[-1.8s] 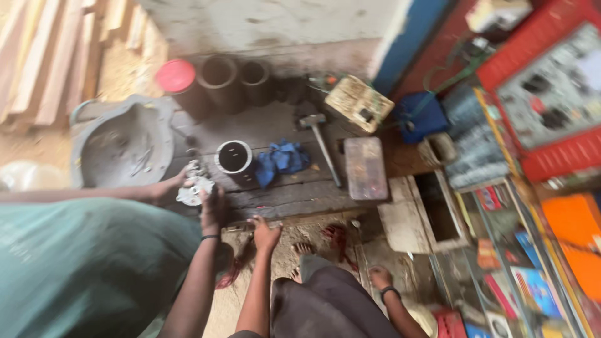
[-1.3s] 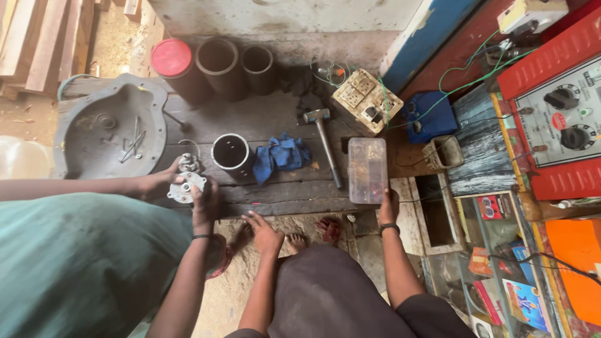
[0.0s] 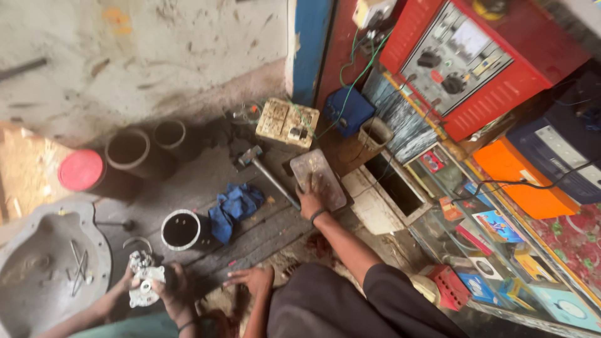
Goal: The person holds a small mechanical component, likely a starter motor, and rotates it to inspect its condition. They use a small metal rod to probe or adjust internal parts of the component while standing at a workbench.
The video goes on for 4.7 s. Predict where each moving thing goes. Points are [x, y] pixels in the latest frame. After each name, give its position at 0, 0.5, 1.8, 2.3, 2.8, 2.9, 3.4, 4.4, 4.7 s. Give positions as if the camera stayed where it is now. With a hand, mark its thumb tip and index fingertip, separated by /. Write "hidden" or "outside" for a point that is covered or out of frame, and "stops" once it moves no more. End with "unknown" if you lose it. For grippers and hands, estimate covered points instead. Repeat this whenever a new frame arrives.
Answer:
left hand: [229, 276]/[210, 265] [276, 285]/[235, 273] [189, 284]/[184, 273] [278, 287]/[236, 287] [207, 294]/[194, 279] [189, 293]/[183, 278] [177, 293]/[168, 285] [152, 298]/[163, 282] [156, 298]/[161, 280]
right hand: [304, 210]/[297, 188] [304, 194]/[307, 189] [314, 208]/[299, 185] [315, 212]/[301, 192] [311, 210]/[307, 196] [311, 210]/[306, 195] [230, 243]/[225, 238] [164, 275]/[162, 270] [164, 271]/[158, 269]

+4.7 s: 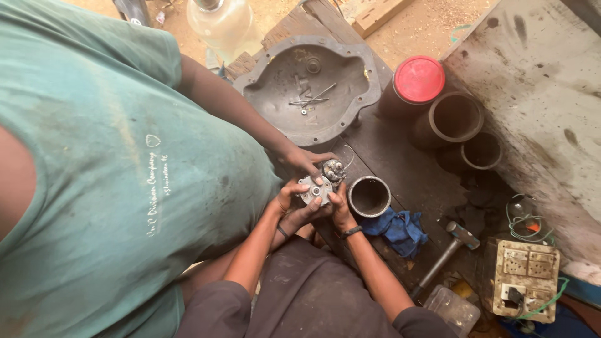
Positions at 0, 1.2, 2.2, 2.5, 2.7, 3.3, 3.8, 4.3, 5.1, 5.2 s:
silver starter motor: [320, 185] [321, 181] [320, 179] [314, 177] [313, 178] [313, 175] [308, 182] [310, 182] [306, 179] [305, 179]
left hand: [305, 184]/[319, 176] [305, 181]/[315, 170] [302, 178]/[317, 161] [296, 180]/[314, 159] [294, 182]/[313, 158] [295, 178]/[314, 159] [294, 179]/[303, 171] [299, 175]/[286, 163] [292, 175]/[294, 169] [292, 176]/[293, 170]
right hand: [333, 193]/[330, 173] [336, 188]/[330, 168] [333, 188]/[331, 170] [328, 186]/[327, 170] [328, 186]/[328, 169] [326, 186]/[328, 169] [318, 193]/[322, 173] [316, 195]/[321, 174] [313, 190]/[318, 170] [313, 191]/[317, 170]

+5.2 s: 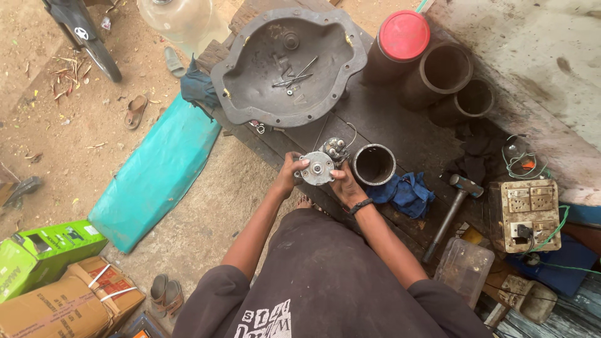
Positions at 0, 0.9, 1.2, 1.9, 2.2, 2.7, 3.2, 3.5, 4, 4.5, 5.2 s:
left hand: [304, 163]/[301, 156] [304, 161]/[300, 153] [302, 159]/[300, 153] [305, 163]/[302, 153] [303, 163]/[304, 155] [302, 161]/[308, 163] [302, 161]/[310, 156] [299, 164]/[309, 156] [300, 165]/[309, 156] [300, 165]/[308, 155] [306, 163]/[315, 155]
right hand: [333, 173]/[328, 150] [332, 173]/[332, 153] [330, 173]/[331, 154] [333, 177]/[334, 156] [332, 176]/[339, 157] [332, 173]/[332, 154] stops

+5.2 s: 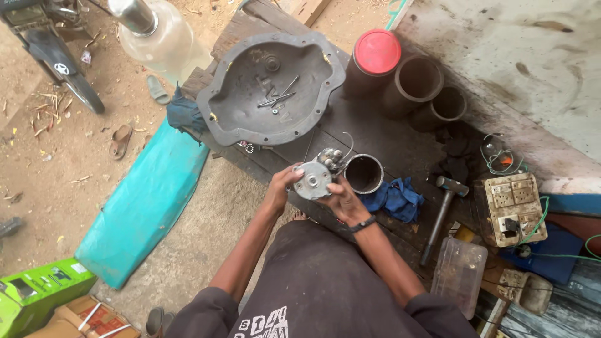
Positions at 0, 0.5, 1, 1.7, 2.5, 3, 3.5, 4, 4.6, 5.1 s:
silver starter motor: [316, 176] [379, 164] [380, 159] [379, 160] [380, 166] [380, 167] [380, 167] [379, 171] stops
left hand: [299, 174]/[307, 166] [363, 154]/[365, 153] [363, 145]/[369, 153] [362, 145]/[371, 155] [364, 155]/[367, 155] [363, 158]/[359, 155] [362, 156]/[364, 154] [365, 162]/[366, 153] [362, 153]/[365, 153] [361, 152]/[365, 153]
right hand: [331, 188]/[321, 167] [393, 180]/[375, 158] [395, 174]/[379, 158] [394, 175]/[379, 161] [396, 180]/[382, 160] [398, 182]/[381, 160] [397, 181]/[384, 158] [398, 184]/[378, 166] [393, 192]/[398, 154] [395, 194]/[402, 156]

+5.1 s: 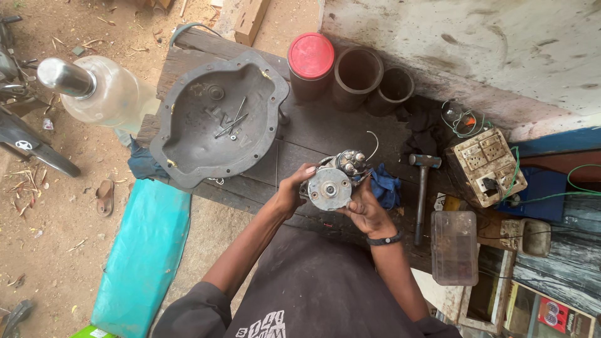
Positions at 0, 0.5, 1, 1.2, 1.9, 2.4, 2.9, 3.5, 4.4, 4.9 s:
silver starter motor: [335, 183] [338, 183] [342, 180] [343, 181] [323, 225] [324, 224] [325, 221] [319, 222] [318, 228] [318, 230]
left hand: [311, 171]/[321, 166] [314, 169]/[325, 168] [319, 172]/[325, 165] [320, 175]/[325, 165] [301, 223]/[307, 207] [308, 219]/[312, 209] [309, 216]/[312, 207] [300, 214]/[309, 207] [304, 226]/[310, 207] [305, 236]/[307, 204]
right hand: [352, 204]/[355, 160] [354, 203]/[353, 160] [356, 202]/[357, 159] [358, 205]/[357, 161] [338, 235]/[328, 212] [335, 232]/[324, 218] [335, 230]/[322, 217] [326, 229]/[318, 215] [326, 243]/[325, 221] [328, 244]/[329, 220]

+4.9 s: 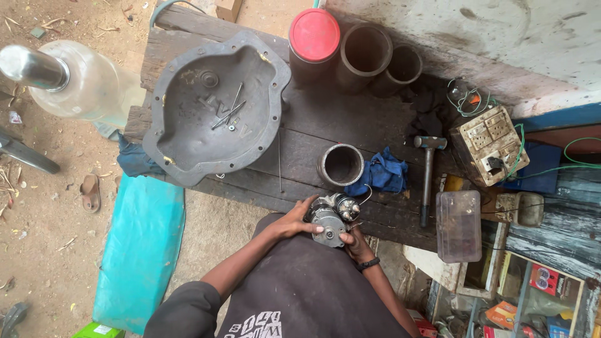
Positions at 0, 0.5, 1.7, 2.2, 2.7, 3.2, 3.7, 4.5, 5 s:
left hand: [321, 231]/[317, 194] [318, 230]/[317, 191] [333, 204]/[313, 198] [332, 203]/[317, 199] [332, 200]/[318, 198] [329, 196]/[323, 188] [324, 192]/[321, 192] [326, 198]/[326, 190] [326, 200]/[326, 191]
right hand: [344, 236]/[339, 208] [344, 236]/[333, 211] [348, 211]/[341, 205] [347, 210]/[340, 204] [350, 223]/[341, 205] [339, 217]/[338, 201] [336, 214]/[335, 201] [341, 221]/[337, 205] [339, 220]/[337, 204]

